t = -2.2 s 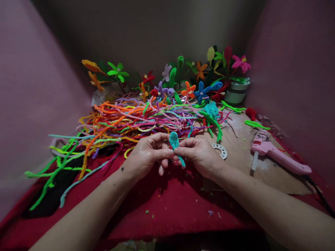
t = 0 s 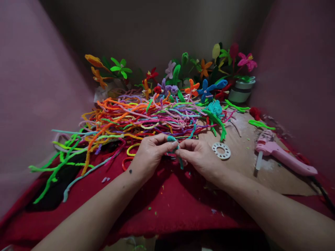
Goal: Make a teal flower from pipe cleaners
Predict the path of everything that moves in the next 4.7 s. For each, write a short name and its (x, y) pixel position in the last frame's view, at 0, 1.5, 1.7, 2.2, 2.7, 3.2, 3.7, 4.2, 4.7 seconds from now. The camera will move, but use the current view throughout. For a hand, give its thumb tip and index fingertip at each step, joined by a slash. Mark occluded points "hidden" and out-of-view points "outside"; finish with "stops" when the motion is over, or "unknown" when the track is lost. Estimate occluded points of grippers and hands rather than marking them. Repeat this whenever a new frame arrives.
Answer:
teal pipe cleaner petal: (174, 143) (183, 138) (183, 138) (185, 133) (190, 132) (185, 140) (183, 146) (189, 143) (188, 142)
left hand: (178, 144)/(175, 149) (180, 146)/(177, 150) (179, 153)/(178, 155) (188, 149)/(184, 156) (186, 150)/(181, 150) (180, 144)/(176, 148) (179, 144)/(176, 148) (178, 155)/(185, 155) (181, 148)/(178, 152)
right hand: (174, 152)/(179, 158) (180, 143)/(188, 152) (180, 143)/(187, 152) (183, 137)/(185, 145) (185, 137)/(190, 145) (183, 140)/(185, 147) (178, 149)/(182, 154) (183, 150)/(186, 155) (182, 145)/(179, 149)

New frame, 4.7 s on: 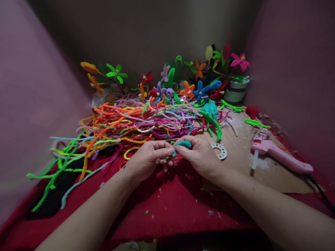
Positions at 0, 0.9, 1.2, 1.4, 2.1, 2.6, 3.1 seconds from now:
teal pipe cleaner petal: (183, 144) (185, 146) (182, 149) (183, 148) (186, 140) (183, 137) (182, 138)
left hand: (176, 151)/(174, 155) (173, 154)/(173, 157) (172, 153)/(174, 164) (172, 157)/(172, 164) (174, 155)/(176, 158) (175, 146)/(177, 157) (177, 153)/(176, 161)
right hand: (177, 147)/(175, 151) (176, 150)/(178, 156) (173, 153)/(172, 154) (175, 152)/(174, 155) (178, 146)/(182, 150) (176, 143)/(180, 148) (175, 146)/(180, 151)

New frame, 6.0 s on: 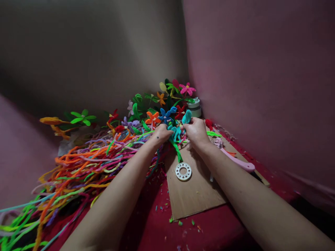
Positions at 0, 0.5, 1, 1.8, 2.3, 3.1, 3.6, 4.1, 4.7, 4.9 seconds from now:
teal pipe cleaner petal: hidden hidden (181, 126) (176, 134) hidden hidden hidden hidden hidden hidden
bunch of teal pipe cleaner petals: (173, 132) (171, 130) (167, 126) (172, 133) stops
left hand: (175, 132)/(170, 132) (174, 135)/(170, 130) (172, 129)/(169, 129) (169, 130)/(167, 129) (157, 147)/(159, 151) (99, 157)/(98, 145) (103, 155)/(105, 152) (98, 155)/(102, 152) (104, 157)/(104, 153) (101, 162)/(105, 162)

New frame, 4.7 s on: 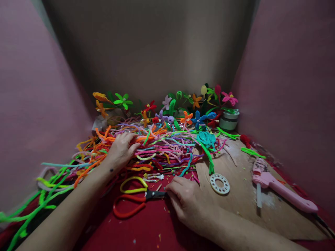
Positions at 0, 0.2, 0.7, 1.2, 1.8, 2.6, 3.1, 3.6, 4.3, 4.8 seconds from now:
long teal pipe cleaner: hidden hidden hidden hidden (138, 144) (130, 127) (137, 101) (157, 168) (163, 158) (171, 187)
left hand: (141, 142)/(140, 139) (138, 146)/(140, 147) (141, 158)/(143, 162) (141, 167)/(146, 164) (137, 163)/(142, 153) (136, 155)/(140, 151) (134, 157)/(140, 153) (165, 184)/(167, 182) (148, 167)/(150, 178) (158, 171)/(161, 180)
right hand: (171, 192)/(167, 197) (171, 192)/(166, 198) (171, 191)/(165, 196) (171, 189)/(164, 192) (141, 141)/(137, 141) (135, 124)/(140, 118) (154, 100)/(158, 91) (165, 168)/(165, 164) (187, 153)/(186, 144) (196, 137)/(195, 138)

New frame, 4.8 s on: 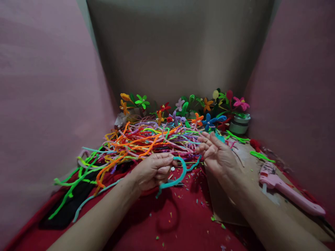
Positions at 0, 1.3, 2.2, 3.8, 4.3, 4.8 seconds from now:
long teal pipe cleaner: (183, 172) (189, 160) (185, 155) (188, 155) (192, 150) (192, 151)
scissors with red and yellow handles: (157, 183) (157, 183) hidden (160, 182) (161, 180) (164, 173)
left hand: (173, 158)/(176, 166) (181, 173)/(184, 177) (179, 169)/(179, 175) (157, 181)/(156, 181) (156, 179)/(155, 178) unknown
right hand: (207, 133)/(205, 134) (197, 144)/(197, 144) (180, 161)/(179, 164) (189, 150)/(191, 158) (196, 145)/(198, 151) (194, 147)/(196, 151)

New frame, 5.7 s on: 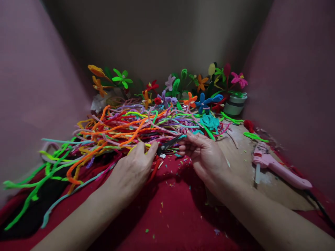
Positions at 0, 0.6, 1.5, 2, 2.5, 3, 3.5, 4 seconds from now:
long teal pipe cleaner: (188, 135) (186, 137) (188, 138) (185, 139) (187, 131) (175, 140) (162, 151) (160, 144)
scissors with red and yellow handles: (158, 151) (158, 149) (160, 153) (158, 151) (160, 163) (162, 175) (158, 178) (158, 178)
right hand: (187, 134)/(188, 138) (186, 135)/(186, 138) (181, 139)/(183, 142) (180, 139)/(181, 142) (190, 131)/(193, 131) (178, 139)/(178, 140) (172, 144)/(172, 146) (191, 127)/(191, 124)

